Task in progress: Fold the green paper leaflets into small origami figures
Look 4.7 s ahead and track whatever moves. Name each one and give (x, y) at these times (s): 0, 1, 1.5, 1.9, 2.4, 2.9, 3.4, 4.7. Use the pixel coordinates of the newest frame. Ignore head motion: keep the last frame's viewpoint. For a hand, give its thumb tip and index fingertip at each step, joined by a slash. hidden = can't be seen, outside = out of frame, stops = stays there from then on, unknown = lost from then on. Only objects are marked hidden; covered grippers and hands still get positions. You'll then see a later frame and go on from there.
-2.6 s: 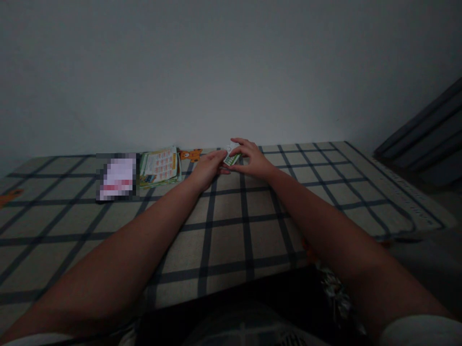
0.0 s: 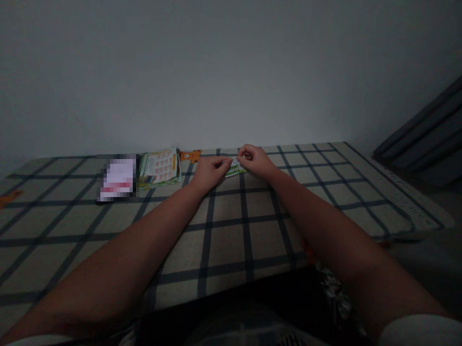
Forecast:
folded green and white paper leaflet: (235, 167) (236, 167) (237, 163) (235, 157) (235, 159) (234, 156) (232, 159) (233, 163)
right hand: (237, 159)/(240, 159) (237, 158)/(244, 160) (238, 152)/(244, 158) (231, 168)/(233, 143) (230, 172)/(227, 148) (233, 159)/(230, 151) (234, 156)/(230, 153) (234, 158)/(233, 159)

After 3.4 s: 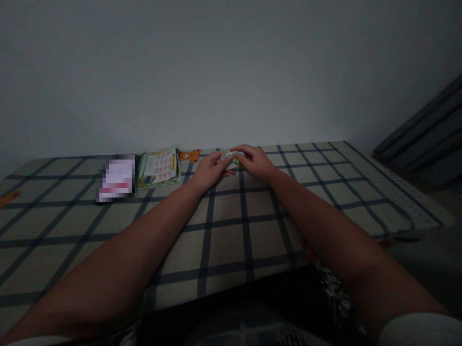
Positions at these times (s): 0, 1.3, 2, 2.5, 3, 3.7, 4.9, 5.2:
left hand: (236, 158)/(234, 159) (233, 159)/(230, 165) (233, 158)/(230, 164) (231, 154)/(232, 163) (230, 162)/(231, 171) (227, 155)/(229, 160) (228, 159)/(228, 167) (229, 158)/(227, 169)
right hand: (234, 156)/(229, 153) (234, 157)/(232, 158) (233, 156)/(235, 158) (234, 154)/(237, 157) (234, 156)/(237, 158) (232, 153)/(236, 156) (232, 152)/(238, 158) (232, 156)/(239, 160)

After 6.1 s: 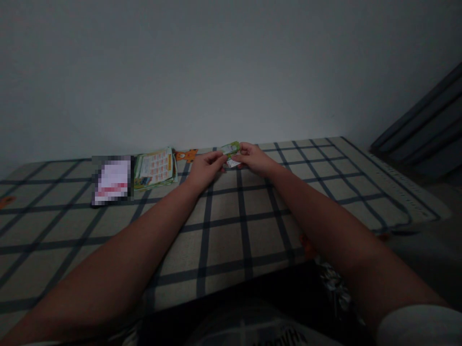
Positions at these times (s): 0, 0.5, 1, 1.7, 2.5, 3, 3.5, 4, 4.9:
left hand: (228, 158)/(225, 166) (226, 158)/(226, 166) (225, 157)/(228, 156) (227, 158)/(227, 165) (228, 161)/(232, 156) (230, 162)/(230, 159) (231, 161)/(228, 156) (234, 161)/(231, 156) (221, 159)/(223, 146)
right hand: (230, 159)/(233, 155) (231, 154)/(239, 152) (231, 152)/(237, 153) (232, 150)/(234, 149) (231, 161)/(235, 156) (232, 159)/(237, 154) (231, 156)/(232, 152) (231, 158)/(239, 156) (231, 164)/(227, 158)

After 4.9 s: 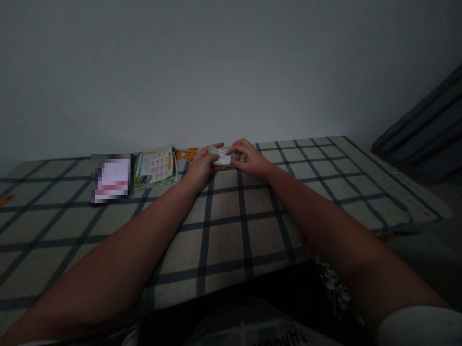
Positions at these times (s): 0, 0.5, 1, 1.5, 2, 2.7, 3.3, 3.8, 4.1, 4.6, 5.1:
left hand: (221, 157)/(223, 145) (229, 154)/(230, 148) (230, 155)/(229, 147) (229, 156)/(228, 153) (229, 156)/(227, 152) (228, 155)/(227, 151) (229, 154)/(228, 152) (229, 156)/(228, 153) (228, 155)/(227, 151) (227, 153)/(227, 155) (228, 157)/(228, 158)
right hand: (231, 163)/(227, 157) (229, 156)/(232, 156) (228, 155)/(231, 155) (229, 153)/(233, 155) (229, 152)/(233, 155) (231, 151)/(233, 156) (232, 150)/(234, 156) (230, 150)/(236, 157) (231, 144)/(233, 156) (231, 151)/(236, 158) (231, 150)/(233, 155)

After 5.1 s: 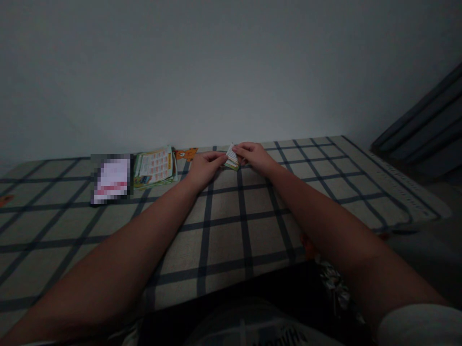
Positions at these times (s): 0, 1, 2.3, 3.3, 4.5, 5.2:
left hand: (228, 157)/(228, 158) (226, 155)/(225, 157) (227, 154)/(220, 161) (222, 150)/(220, 163) (227, 157)/(224, 169) (230, 159)/(227, 170)
right hand: (231, 149)/(233, 155) (231, 157)/(231, 155) (229, 158)/(232, 162) (229, 159)/(236, 165) (230, 159)/(237, 167) (232, 159)/(239, 168)

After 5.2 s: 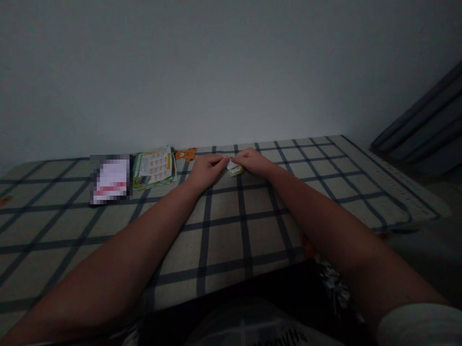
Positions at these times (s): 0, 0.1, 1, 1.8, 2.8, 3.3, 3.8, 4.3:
folded green and white paper leaflet: (234, 167) (234, 168) (228, 156) (227, 155) (228, 151) (227, 153) (224, 154) (229, 162)
left hand: (230, 159)/(227, 170) (231, 160)/(226, 171) (223, 150)/(225, 159) (228, 151)/(228, 152) (224, 149)/(226, 153) (225, 153)/(225, 144) unknown
right hand: (231, 159)/(238, 167) (232, 160)/(239, 168) (230, 148)/(236, 159) (227, 157)/(229, 155) (231, 148)/(228, 150) (232, 153)/(228, 146) (227, 164)/(223, 156) (232, 169)/(227, 161)

